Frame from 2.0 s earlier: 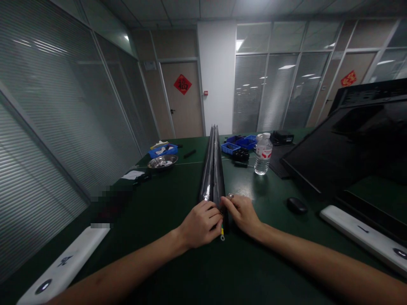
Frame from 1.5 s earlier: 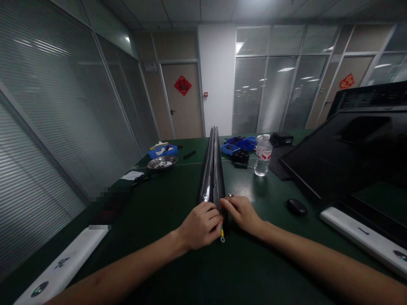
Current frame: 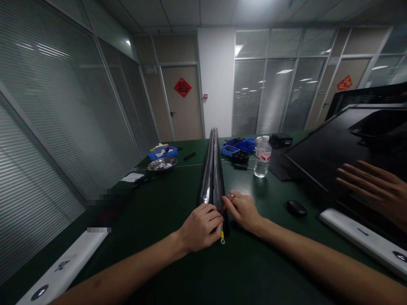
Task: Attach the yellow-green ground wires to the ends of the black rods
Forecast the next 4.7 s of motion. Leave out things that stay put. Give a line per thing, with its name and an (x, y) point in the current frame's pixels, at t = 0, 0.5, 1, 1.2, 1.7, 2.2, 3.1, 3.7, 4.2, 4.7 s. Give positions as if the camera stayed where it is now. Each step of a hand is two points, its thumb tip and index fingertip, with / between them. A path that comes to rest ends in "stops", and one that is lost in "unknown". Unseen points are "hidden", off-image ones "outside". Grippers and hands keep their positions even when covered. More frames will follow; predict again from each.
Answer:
right hand: (225, 199)/(226, 209) (224, 201)/(224, 211) (225, 200)/(224, 210) (224, 201)/(224, 209) (222, 204)/(227, 213) (226, 198)/(224, 208) (223, 201)/(224, 209) (223, 202)/(226, 212) (237, 193)/(231, 201) (234, 208)/(223, 204)

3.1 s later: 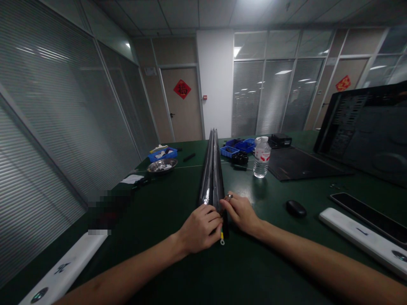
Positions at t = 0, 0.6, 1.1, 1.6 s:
small silver wrench: (228, 200) (227, 202) (236, 198) (234, 206)
right hand: (223, 202)/(224, 211) (222, 203)/(226, 213) (236, 194)/(231, 202) (234, 209)/(223, 206)

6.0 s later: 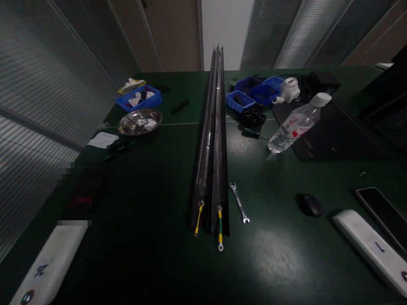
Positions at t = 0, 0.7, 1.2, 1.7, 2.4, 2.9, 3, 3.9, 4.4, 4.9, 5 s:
small silver wrench: (239, 202) (239, 202) (240, 199) (239, 196) (243, 196) (253, 191) (251, 190) (225, 196) (225, 192) stops

